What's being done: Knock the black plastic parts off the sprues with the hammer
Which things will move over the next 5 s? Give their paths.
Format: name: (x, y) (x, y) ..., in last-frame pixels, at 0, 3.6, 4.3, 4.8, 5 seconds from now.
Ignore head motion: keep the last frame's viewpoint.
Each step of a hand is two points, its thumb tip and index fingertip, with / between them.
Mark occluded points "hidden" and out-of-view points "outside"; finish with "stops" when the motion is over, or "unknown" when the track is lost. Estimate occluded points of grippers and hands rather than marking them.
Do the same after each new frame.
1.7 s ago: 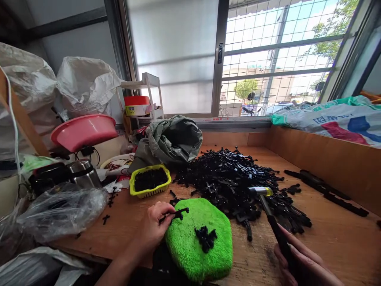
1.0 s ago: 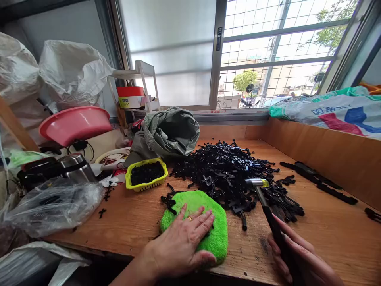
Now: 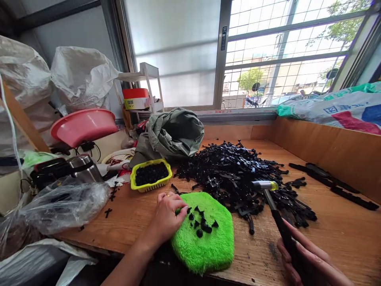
small hammer with yellow head and black handle: (277, 216) (239, 206) (227, 201) (223, 206) (221, 208)
left hand: (187, 206)/(191, 211) (191, 198)/(196, 194) (191, 199)/(196, 195) (182, 200)/(182, 192) (186, 200)/(183, 191)
right hand: (297, 238)/(279, 219) (250, 222)/(235, 199) (238, 218)/(222, 197) unknown

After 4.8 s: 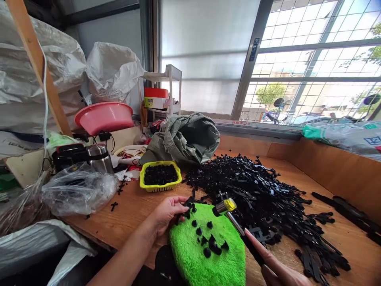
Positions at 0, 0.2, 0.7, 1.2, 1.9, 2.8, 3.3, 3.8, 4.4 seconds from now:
small hammer with yellow head and black handle: (237, 228) (235, 230) (229, 236) (235, 226) (237, 228) (246, 238) (249, 248) (246, 240) (247, 245)
cross-shaped black plastic sprue: (189, 206) (190, 205) (192, 205) (190, 206) (192, 205) (186, 210) (194, 199) stops
left hand: (190, 211)/(190, 201) (194, 211)/(191, 201) (196, 212)/(190, 206) (195, 213)/(188, 205) (196, 211)/(188, 205) (191, 216)/(187, 209) (195, 229)/(196, 226) (194, 227)/(197, 228) (194, 223)/(192, 237)

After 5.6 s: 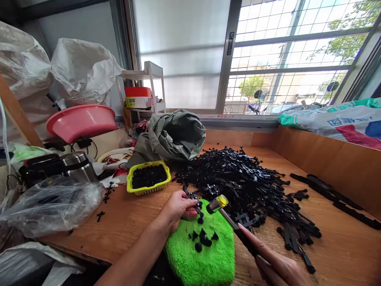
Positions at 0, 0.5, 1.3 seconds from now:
small hammer with yellow head and black handle: (239, 232) (228, 231) (239, 226)
right hand: (258, 253)/(242, 227) (257, 249)/(232, 222) (260, 247)/(242, 219)

